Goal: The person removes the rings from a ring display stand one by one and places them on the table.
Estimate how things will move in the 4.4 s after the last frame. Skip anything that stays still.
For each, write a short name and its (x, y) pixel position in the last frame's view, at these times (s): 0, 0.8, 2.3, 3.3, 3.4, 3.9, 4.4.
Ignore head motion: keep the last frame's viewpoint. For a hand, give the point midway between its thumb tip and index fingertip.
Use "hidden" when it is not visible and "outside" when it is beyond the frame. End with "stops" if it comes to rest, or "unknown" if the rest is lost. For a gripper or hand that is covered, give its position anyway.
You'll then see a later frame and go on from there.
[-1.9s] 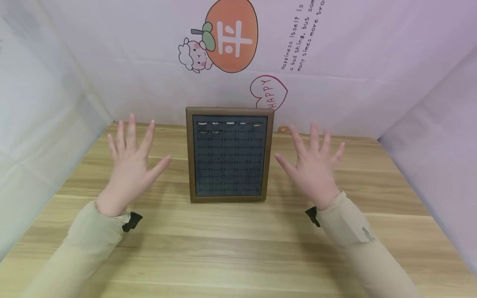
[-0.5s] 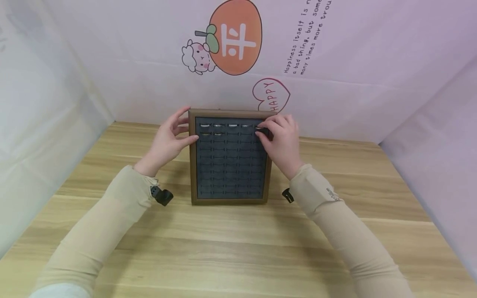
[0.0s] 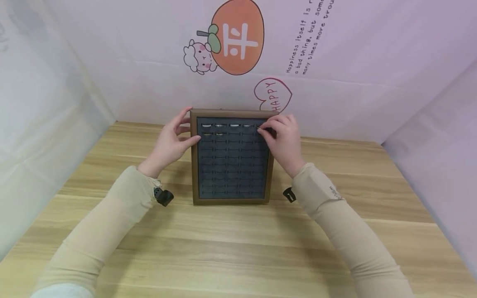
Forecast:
thin gold ring: (259, 129) (264, 129) (315, 166) (306, 181) stops
right hand: (264, 129) (269, 131) (321, 168) (312, 182) (311, 183) (311, 185) (313, 174)

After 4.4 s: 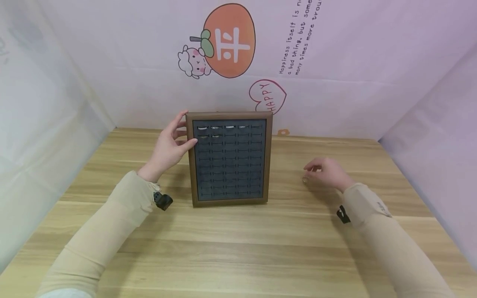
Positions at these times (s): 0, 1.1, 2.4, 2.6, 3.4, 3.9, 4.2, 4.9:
thin silver ring: (242, 127) (242, 127) (242, 127) (242, 127) (242, 128) (242, 129) (242, 130) (248, 138)
right hand: (310, 172) (289, 139) (245, 128) (245, 128) (246, 128) (247, 130) (247, 131) (254, 140)

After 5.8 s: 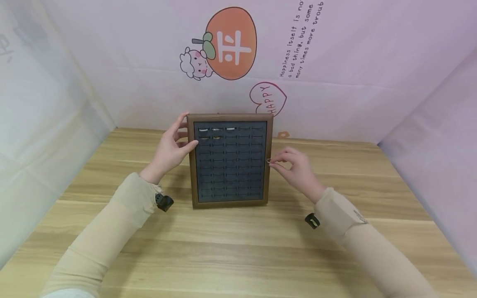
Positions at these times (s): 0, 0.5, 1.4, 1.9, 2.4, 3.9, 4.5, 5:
thin silver ring: (269, 162) (289, 171) (318, 180) (321, 181) (315, 184) (314, 183) hidden hidden
right hand: (276, 164) (296, 175) (325, 182) (330, 183) (321, 185) (322, 182) (299, 188) (278, 183)

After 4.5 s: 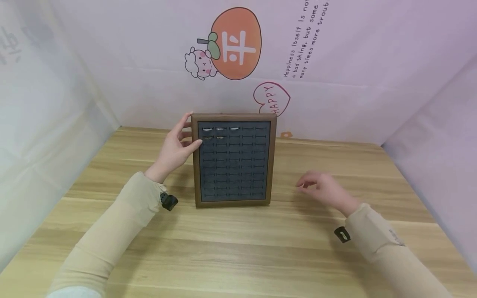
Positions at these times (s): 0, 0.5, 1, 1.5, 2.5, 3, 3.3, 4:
right hand: (302, 188) (281, 183) (263, 158) (252, 139) (240, 130) (238, 131) (239, 131) (241, 133)

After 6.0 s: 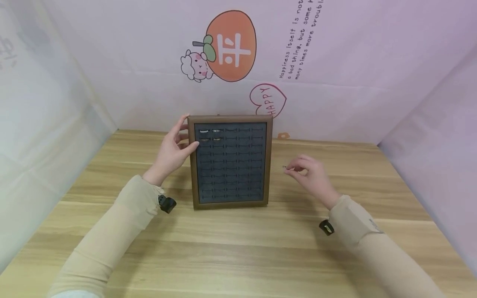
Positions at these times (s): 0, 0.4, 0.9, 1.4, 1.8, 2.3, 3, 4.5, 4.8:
wide silver ring: (285, 167) (307, 171) (322, 176) (323, 183) stops
right hand: (291, 171) (312, 175) (328, 180) (328, 185) (327, 187) (327, 188) (332, 179) (295, 166) (287, 166)

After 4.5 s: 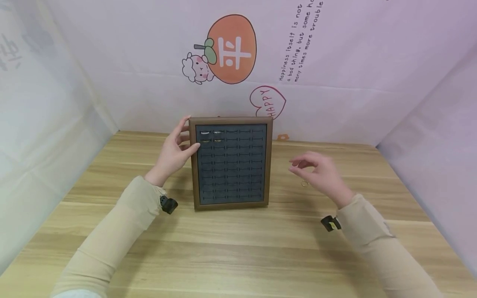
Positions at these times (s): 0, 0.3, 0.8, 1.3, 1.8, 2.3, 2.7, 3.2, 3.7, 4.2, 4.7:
thin metal ring: (218, 141) (218, 141) (218, 141) (218, 141) (218, 141) (218, 141) (217, 141) (217, 142) (217, 143) (218, 145) (224, 150)
right hand: (295, 167) (286, 166) (271, 161) (255, 155) (235, 148) (225, 143) (222, 142) (222, 143) (223, 144) (225, 146) (230, 153)

